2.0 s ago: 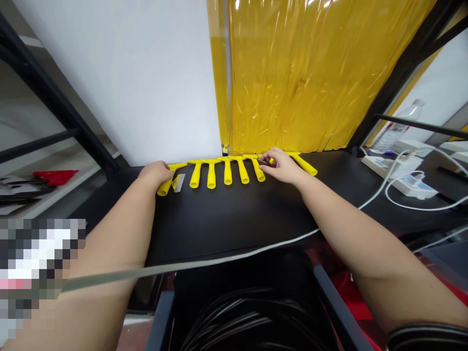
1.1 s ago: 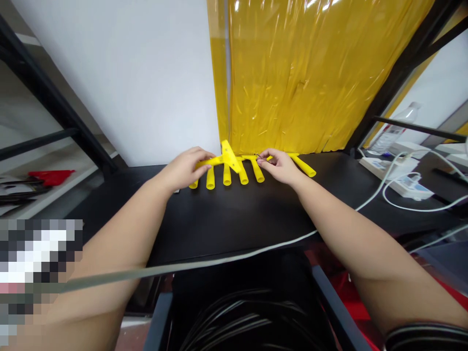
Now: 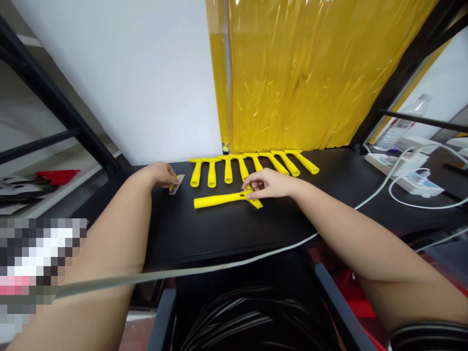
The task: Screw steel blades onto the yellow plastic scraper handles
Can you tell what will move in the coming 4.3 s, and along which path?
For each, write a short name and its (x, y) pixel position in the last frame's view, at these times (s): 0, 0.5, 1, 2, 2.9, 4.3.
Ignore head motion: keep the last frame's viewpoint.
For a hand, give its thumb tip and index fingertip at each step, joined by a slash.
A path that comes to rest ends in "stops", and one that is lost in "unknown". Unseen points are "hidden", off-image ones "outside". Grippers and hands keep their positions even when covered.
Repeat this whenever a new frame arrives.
yellow plastic scraper handle: (228, 199) (232, 203) (243, 189) (246, 180) (225, 172) (227, 171)
steel scraper blade: (178, 184) (176, 201) (188, 212) (245, 206) (245, 206) (241, 204)
yellow plastic clamp plate: (173, 185) (172, 199) (183, 208) (243, 200) stops
small red-handled screwdriver: (250, 190) (253, 193) (263, 178) (272, 172) (275, 188) hidden
left hand: (181, 184)/(178, 182) (179, 201)/(178, 195) (192, 214)/(192, 204) (230, 167)/(231, 174) (216, 184)/(213, 180) (215, 177)/(226, 170)
right hand: (249, 200)/(244, 192) (251, 204)/(247, 199) (260, 193)/(259, 187) (266, 190)/(264, 185) (275, 193)/(277, 190) (251, 204)/(244, 199)

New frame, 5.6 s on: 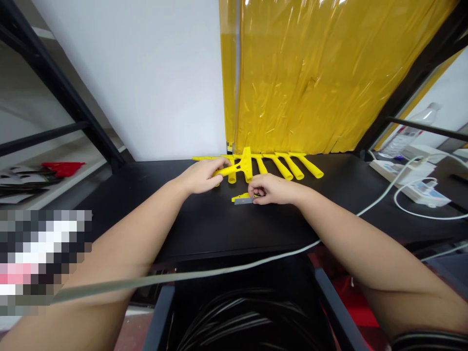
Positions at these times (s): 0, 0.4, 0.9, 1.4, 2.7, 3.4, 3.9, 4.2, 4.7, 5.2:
steel scraper blade: (246, 201) (246, 203) (247, 203) (251, 206) (251, 206) (251, 206) (251, 207) (251, 208) (252, 210) (253, 216)
yellow plastic clamp plate: (241, 197) (242, 197) (242, 198) (243, 197) (244, 184) (243, 193) stops
right hand: (256, 203)/(253, 199) (256, 204)/(253, 200) (250, 195)/(244, 195) (248, 191)/(247, 195) (249, 180)/(247, 182) (245, 187)/(243, 187) (255, 201)/(254, 200) (260, 207)/(258, 206) (263, 211)/(260, 208) (267, 217)/(265, 214)

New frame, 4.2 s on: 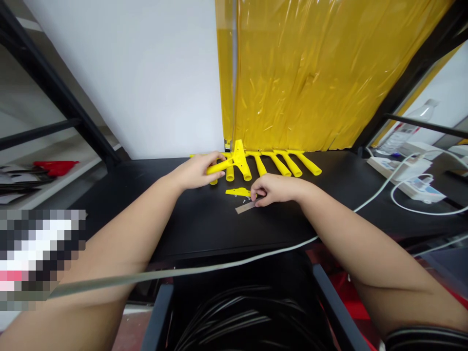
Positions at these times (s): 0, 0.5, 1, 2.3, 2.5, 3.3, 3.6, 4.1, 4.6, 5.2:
yellow plastic scraper handle: (224, 166) (224, 166) (224, 167) (224, 168) (224, 167) (221, 170) (227, 174) stops
steel scraper blade: (249, 206) (249, 208) (250, 214) (250, 218) (249, 218) (252, 174) (249, 175) (256, 170) (249, 165) (247, 169)
left hand: (223, 174)/(225, 164) (224, 175)/(225, 166) (224, 176)/(225, 166) (224, 176)/(225, 167) (223, 176)/(224, 168) (215, 177)/(227, 166) (221, 181)/(236, 164) (223, 183)/(238, 167) (224, 182)/(233, 170) (227, 180)/(241, 163)
right hand: (257, 205)/(255, 203) (261, 209)/(257, 206) (265, 214)/(263, 212) (264, 217)/(261, 215) (264, 217)/(259, 215) (255, 170)/(256, 161) (251, 170)/(253, 166) (254, 164)/(257, 162) (252, 170)/(248, 169) (248, 178)/(253, 167)

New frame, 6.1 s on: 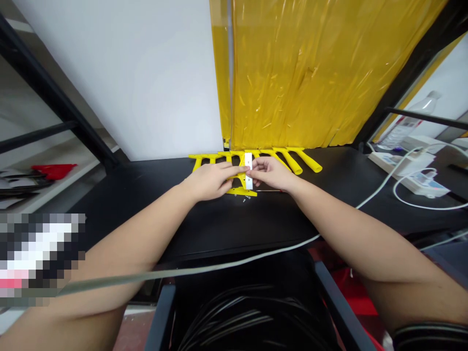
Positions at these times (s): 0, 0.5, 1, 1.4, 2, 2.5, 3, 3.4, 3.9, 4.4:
yellow plastic scraper handle: (230, 176) (218, 170) (220, 171) (222, 173) (227, 175) stops
steel scraper blade: (249, 172) (235, 165) (237, 167) (239, 168) (244, 170) (246, 171) stops
yellow plastic clamp plate: (242, 192) (240, 192) (254, 182) (260, 163) (265, 158) (249, 164) (248, 165) (247, 167) (247, 169) (246, 172)
left hand: (230, 180)/(247, 168) (220, 174)/(233, 163) (222, 176)/(235, 164) (224, 178)/(237, 166) (229, 179)/(242, 168) (230, 178)/(241, 167) (230, 179)/(241, 167) (231, 179)/(240, 169) (231, 179)/(242, 168) (231, 180)/(241, 173)
right hand: (243, 175)/(249, 175) (246, 187)/(244, 188) (259, 178)/(260, 182) (260, 160)/(265, 161) (256, 155)/(264, 156) (247, 167)/(251, 160) (247, 169)/(250, 159) (247, 171)/(250, 162) (243, 173)/(251, 166) (243, 168)/(250, 167)

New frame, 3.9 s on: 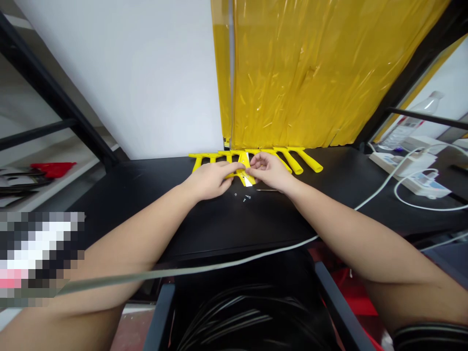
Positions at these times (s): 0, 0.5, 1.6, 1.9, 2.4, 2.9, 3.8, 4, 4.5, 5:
yellow plastic scraper handle: (230, 175) (229, 175) (230, 178) (230, 179) (230, 178) (229, 178) (230, 177) (231, 177) (221, 172) (219, 172)
yellow plastic clamp plate: (247, 169) (247, 171) (248, 173) (247, 174) (246, 173) (247, 173) (248, 173) (248, 173) (238, 167) (235, 168)
left hand: (231, 178)/(242, 168) (231, 179)/(241, 173) (233, 182)/(247, 175) (233, 183)/(246, 178) (232, 181)/(246, 178) (231, 181)/(245, 177) (234, 180)/(243, 179) (233, 180)/(246, 176) (226, 175)/(237, 171) (224, 175)/(233, 171)
right hand: (243, 172)/(252, 166) (243, 167)/(250, 167) (247, 164)/(252, 166) (247, 165)/(253, 166) (248, 164)/(254, 164) (248, 165)/(253, 165) (243, 173)/(251, 172) (242, 174)/(251, 172) (252, 188)/(248, 188) (253, 197)/(247, 197)

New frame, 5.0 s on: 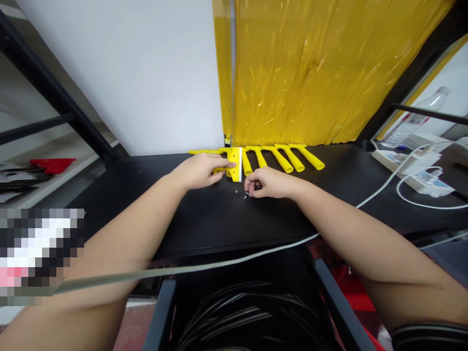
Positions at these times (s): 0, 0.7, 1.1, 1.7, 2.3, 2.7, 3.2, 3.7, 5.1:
yellow plastic scraper handle: (219, 169) (221, 172) (228, 176) (231, 177) (232, 181) (232, 181) (230, 179) (230, 180) (219, 162)
steel scraper blade: (241, 165) (242, 169) (249, 177) (253, 178) (256, 182) (257, 182) (254, 182) (253, 182) (240, 152)
yellow plastic clamp plate: (235, 165) (238, 169) (244, 176) (248, 176) (251, 180) (252, 181) (248, 181) (248, 180) (235, 152)
small silver screw: (248, 193) (247, 188) (248, 163) (251, 164) (253, 166) (252, 166) (249, 167) (249, 166) hidden
left hand: (225, 173)/(234, 168) (225, 176)/(235, 172) (231, 179)/(242, 177) (234, 181)/(245, 179) (236, 184)/(248, 183) (236, 185)/(249, 186) (235, 184)/(246, 183) (234, 184)/(246, 184) (224, 163)/(235, 156)
right hand: (254, 195)/(248, 194) (251, 189)/(250, 190) (247, 167)/(251, 164) (246, 170)/(250, 160) (249, 172)/(253, 165) (250, 169)/(251, 165) (248, 171)/(249, 170) (248, 171)/(249, 167) (244, 171)/(246, 176)

